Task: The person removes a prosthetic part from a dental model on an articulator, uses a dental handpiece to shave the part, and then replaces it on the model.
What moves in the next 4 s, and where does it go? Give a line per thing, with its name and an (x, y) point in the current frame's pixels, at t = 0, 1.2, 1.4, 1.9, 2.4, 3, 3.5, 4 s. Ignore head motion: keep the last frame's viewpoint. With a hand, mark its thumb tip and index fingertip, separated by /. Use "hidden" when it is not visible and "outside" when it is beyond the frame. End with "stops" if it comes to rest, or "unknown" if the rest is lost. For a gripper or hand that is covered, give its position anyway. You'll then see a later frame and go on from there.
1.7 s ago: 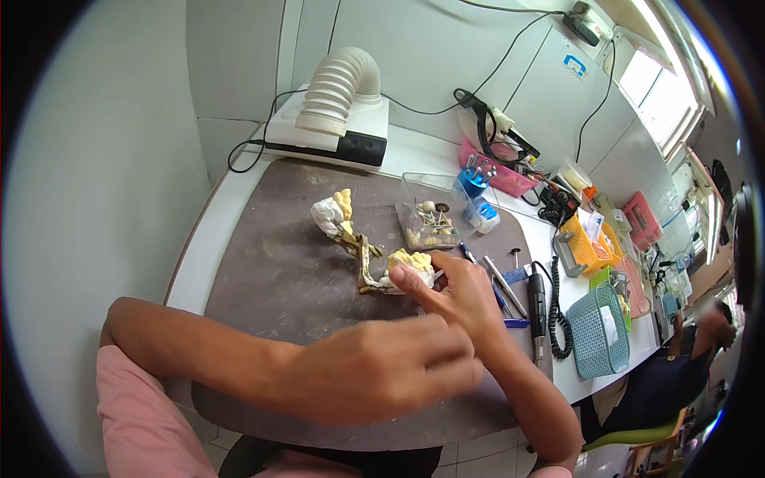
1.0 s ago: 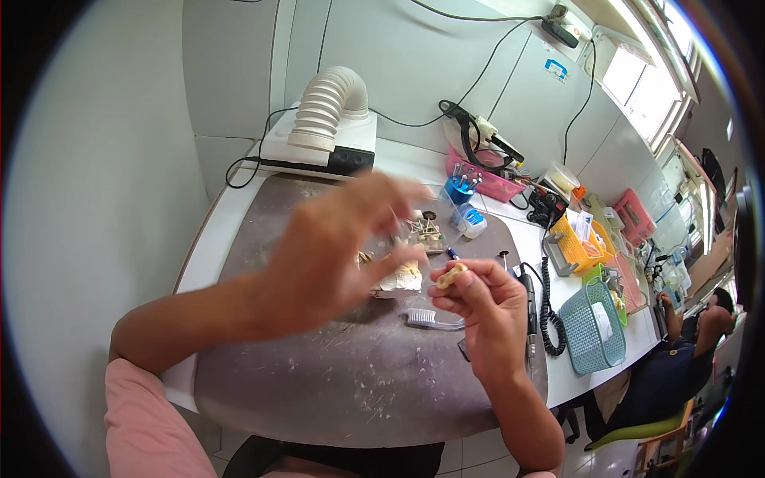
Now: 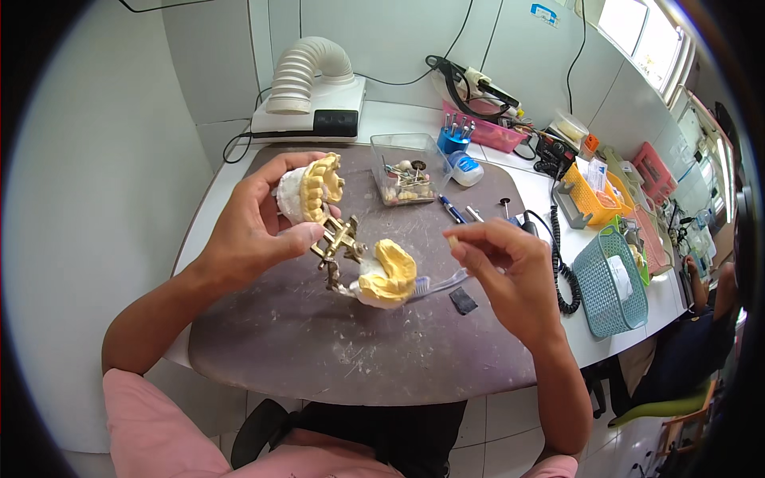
articulator with yellow dental models: (339, 243) (389, 307) (375, 312) stops
small dental bridge: (453, 240) (457, 247) (429, 260) (417, 269) (413, 268) stops
left hand: (319, 229)/(326, 162) (385, 281)/(394, 250) (373, 287)/(389, 248) (378, 287)/(394, 247) stops
right hand: (452, 251)/(451, 241) (457, 248)/(448, 246) (432, 255)/(426, 250) (419, 266)/(418, 259) (413, 268)/(415, 259) (411, 267)/(420, 260) (419, 262)/(419, 261) (414, 265)/(415, 267)

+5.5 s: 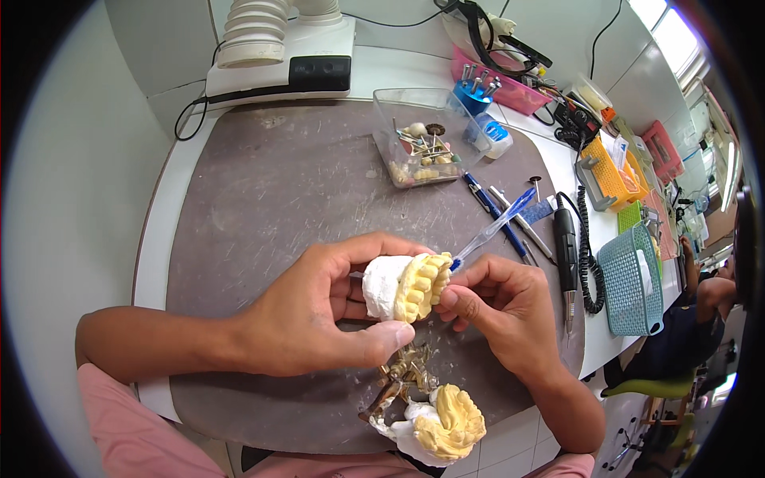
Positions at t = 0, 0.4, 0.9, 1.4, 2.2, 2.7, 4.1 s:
articulator with yellow dental models: (406, 368) (417, 356) (411, 359) (418, 360) (414, 352) (416, 299) (463, 361)
small dental bridge: (441, 284) (442, 279) (438, 290) (442, 285) (449, 273) (443, 209) hidden
left hand: (404, 340)/(424, 260) (417, 325)/(421, 252) (410, 285)/(414, 256) (420, 290)/(424, 256) (412, 313)/(425, 237) (375, 298)/(404, 154) (420, 401)/(459, 334)
right hand: (440, 295)/(439, 292) (446, 287)/(440, 286) (443, 284)/(436, 291) (441, 282)/(438, 293) (478, 266)/(460, 276) (506, 307)/(428, 305) (463, 377)/(512, 325)

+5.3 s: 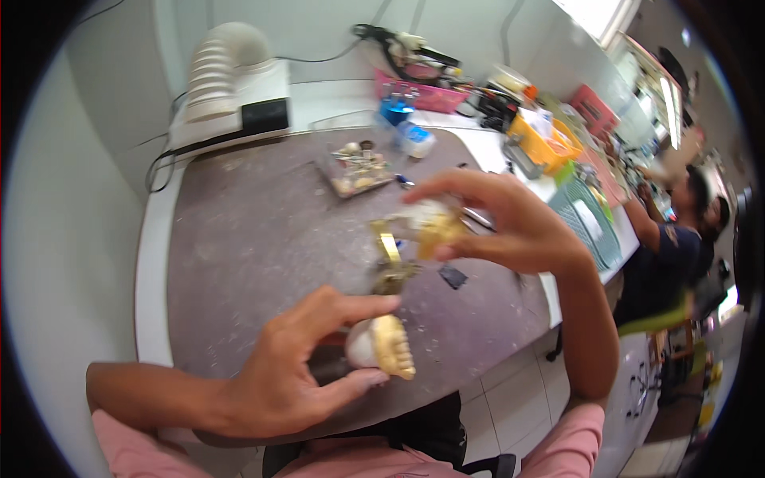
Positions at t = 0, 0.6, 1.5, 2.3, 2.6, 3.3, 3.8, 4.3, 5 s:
articulator with yellow dental models: (392, 277) (315, 263) (328, 283) (355, 288) (361, 289) (357, 291) (357, 289) (349, 285) (369, 318)
small dental bridge: (404, 353) (358, 321) (365, 305) (404, 311) (405, 305) (397, 313) (392, 312) (413, 314) (429, 299)
blue and clear toothbrush: (429, 214) (429, 214) (404, 219) (429, 208) stops
left hand: (374, 382)/(390, 303) (341, 363)/(320, 298) (364, 357)/(324, 298) (406, 372)/(362, 308) (415, 366)/(366, 306) (413, 371)/(371, 312) (403, 371)/(368, 311) (404, 372)/(388, 287) (421, 359)/(426, 287)
right hand: (433, 261)/(408, 198) (330, 243)/(291, 202) (419, 215)/(410, 209) (449, 291)/(454, 271) (461, 269)/(460, 255) (410, 308)/(410, 306) (402, 313)/(406, 311) (403, 368)/(409, 293) (418, 343)/(429, 274)

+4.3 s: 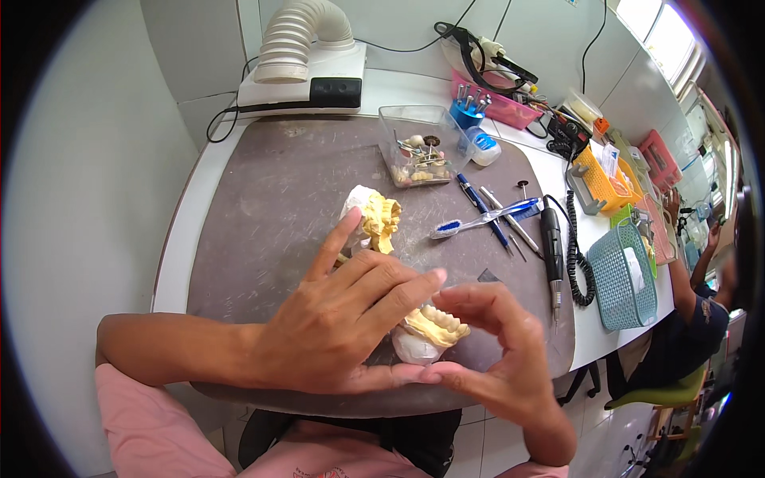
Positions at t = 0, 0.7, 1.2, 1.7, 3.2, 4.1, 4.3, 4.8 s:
articulator with yellow dental models: (388, 272) (399, 310) (412, 324) (405, 332) (405, 351) (399, 329) (397, 317) (400, 303)
small dental bridge: (445, 319) (460, 303) (446, 320) (439, 334) (308, 194) (312, 200) stops
silver craft knife: (512, 222) (512, 222) (512, 222) (512, 222) (512, 222) (503, 206) (527, 236) (609, 380)
left hand: (418, 376)/(427, 285) (440, 366)/(466, 294) (428, 349)/(437, 318) (423, 368)/(431, 340) (303, 201)/(310, 181) (459, 394)/(482, 341) (450, 379)/(487, 333) (446, 374)/(496, 325)
right hand: (418, 372)/(446, 297) (441, 349)/(471, 282) (398, 368)/(470, 299) (392, 373)/(464, 310) (435, 393)/(474, 337) (528, 224)/(529, 220) (552, 249)/(555, 246) (583, 342)/(597, 341)

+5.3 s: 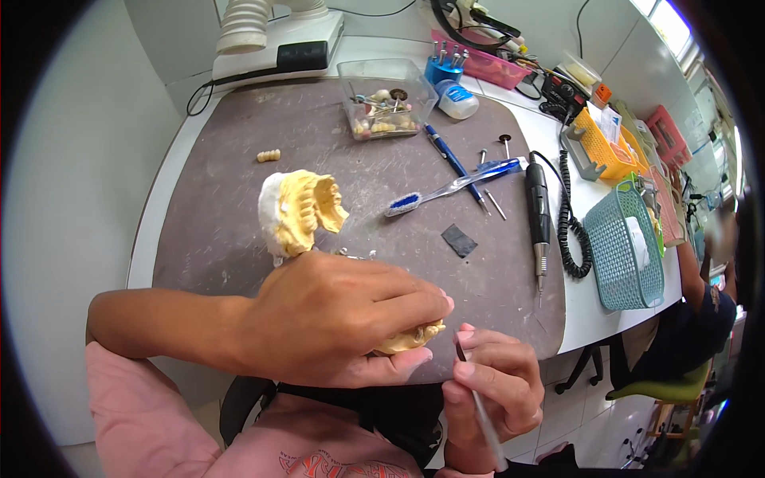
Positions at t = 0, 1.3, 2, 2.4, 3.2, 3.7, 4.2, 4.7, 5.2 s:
articulator with yellow dental models: (341, 255) (333, 247) (334, 248) (334, 249) (333, 251) (330, 252) (345, 250) (368, 256) (331, 243)
silver craft knife: (482, 412) (467, 430) (454, 429) (460, 431) (461, 432) (460, 431) (576, 433) (546, 444) (457, 434)
left hand: (408, 354)/(434, 308) (402, 365)/(427, 338) (402, 368)/(432, 337) (402, 368)/(428, 339) (406, 366)/(425, 340) (403, 368)/(424, 340) (385, 363)/(443, 298) (427, 341)/(421, 278) (405, 332)/(454, 258)
right hand: (428, 377)/(457, 364) (429, 379)/(456, 369) (417, 379)/(457, 373) (423, 381)/(458, 373) (422, 380)/(458, 377) (426, 382)/(453, 377) (547, 384)/(563, 364) (506, 389)/(525, 379) (426, 369)/(454, 369)

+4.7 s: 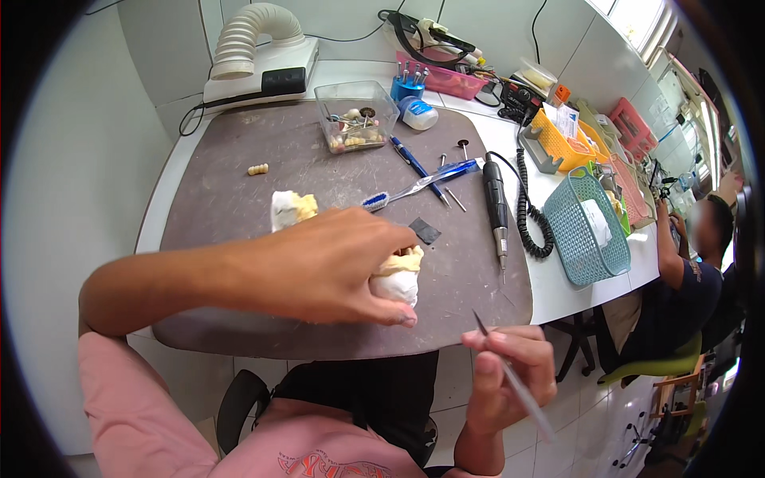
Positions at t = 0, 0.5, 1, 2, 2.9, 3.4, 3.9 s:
articulator with yellow dental models: (347, 245) (316, 237) stops
silver craft knife: (516, 380) (440, 382) (426, 377) (406, 377) (412, 380) stops
left hand: (403, 313)/(393, 262) (384, 312)/(418, 241) (380, 319)/(410, 246) (381, 319)/(405, 254) stops
right hand: (478, 349)/(494, 339) (405, 340)/(429, 335) (392, 328)/(419, 342) (383, 332)/(403, 340) (380, 336)/(406, 341) (382, 334)/(403, 340) (385, 335)/(408, 347)

